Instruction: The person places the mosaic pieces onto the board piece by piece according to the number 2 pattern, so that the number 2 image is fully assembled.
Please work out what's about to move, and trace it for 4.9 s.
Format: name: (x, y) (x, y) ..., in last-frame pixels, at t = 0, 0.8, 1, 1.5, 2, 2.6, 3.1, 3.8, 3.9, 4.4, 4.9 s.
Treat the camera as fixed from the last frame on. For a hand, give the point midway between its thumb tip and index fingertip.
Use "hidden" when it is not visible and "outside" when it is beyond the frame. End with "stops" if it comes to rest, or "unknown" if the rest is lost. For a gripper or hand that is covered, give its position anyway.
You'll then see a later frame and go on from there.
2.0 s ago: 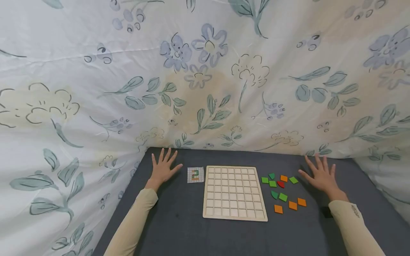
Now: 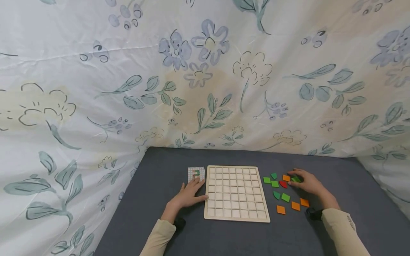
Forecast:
orange square tile: (286, 178) (286, 178) (286, 178) (286, 175) (281, 172) (273, 172) (265, 172) (257, 172) (256, 171) (250, 171) (243, 171)
right hand: (290, 180) (290, 181) (291, 181) (290, 178) (286, 174) (278, 174) (270, 174) (263, 173) (261, 173) (254, 173) (248, 173)

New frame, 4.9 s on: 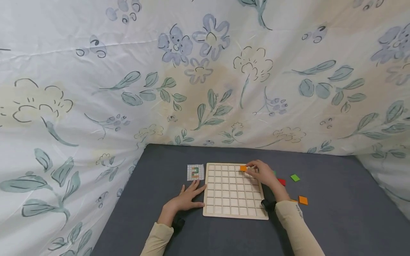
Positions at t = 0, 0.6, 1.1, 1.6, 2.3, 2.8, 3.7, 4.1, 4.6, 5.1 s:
orange square tile: (243, 168) (233, 169) (230, 170) (226, 171) stops
right hand: (247, 170) (237, 171) (234, 172) (230, 173) (229, 174) (229, 174) (230, 174) (233, 173) (240, 173) (247, 173)

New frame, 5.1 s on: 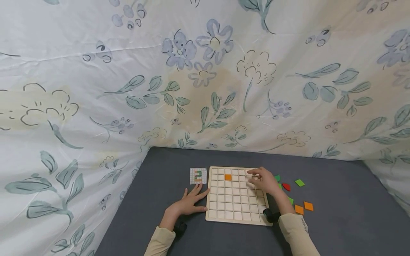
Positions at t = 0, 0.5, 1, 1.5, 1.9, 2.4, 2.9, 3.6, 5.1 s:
light green square tile: (270, 182) (270, 182) (270, 182) (270, 182) (270, 182) (270, 181) (268, 180) (260, 178) (243, 177)
right hand: (250, 177) (258, 179) (265, 180) (270, 182) (273, 183) (273, 183) (272, 182) (263, 179) (244, 178)

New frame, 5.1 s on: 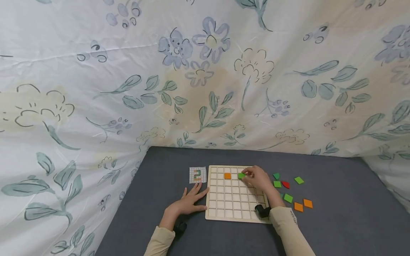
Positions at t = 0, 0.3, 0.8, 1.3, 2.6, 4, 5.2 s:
right hand: (243, 177) (241, 177) (238, 177) (237, 177) (241, 177) (258, 177) (276, 177)

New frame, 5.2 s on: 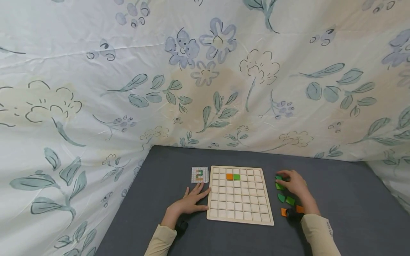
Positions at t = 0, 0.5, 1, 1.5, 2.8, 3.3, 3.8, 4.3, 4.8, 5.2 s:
dark green quarter-circle tile: (279, 178) (279, 178) (279, 177) (279, 176) (263, 173) (256, 173) (251, 173) (248, 175) (245, 176) (244, 176)
right hand: (279, 178) (282, 178) (282, 179) (280, 178) (265, 173) (258, 174) (253, 174) (248, 177) (245, 178) (244, 178)

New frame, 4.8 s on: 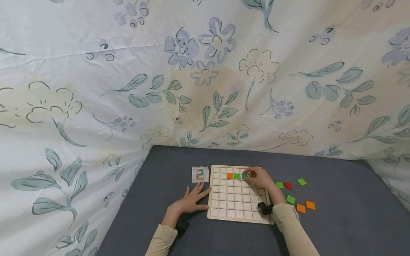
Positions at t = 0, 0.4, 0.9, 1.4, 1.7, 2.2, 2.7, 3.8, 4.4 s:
right hand: (246, 177) (244, 177) (244, 177) (245, 177) (246, 177) (250, 176) (257, 175) (272, 176) (284, 180)

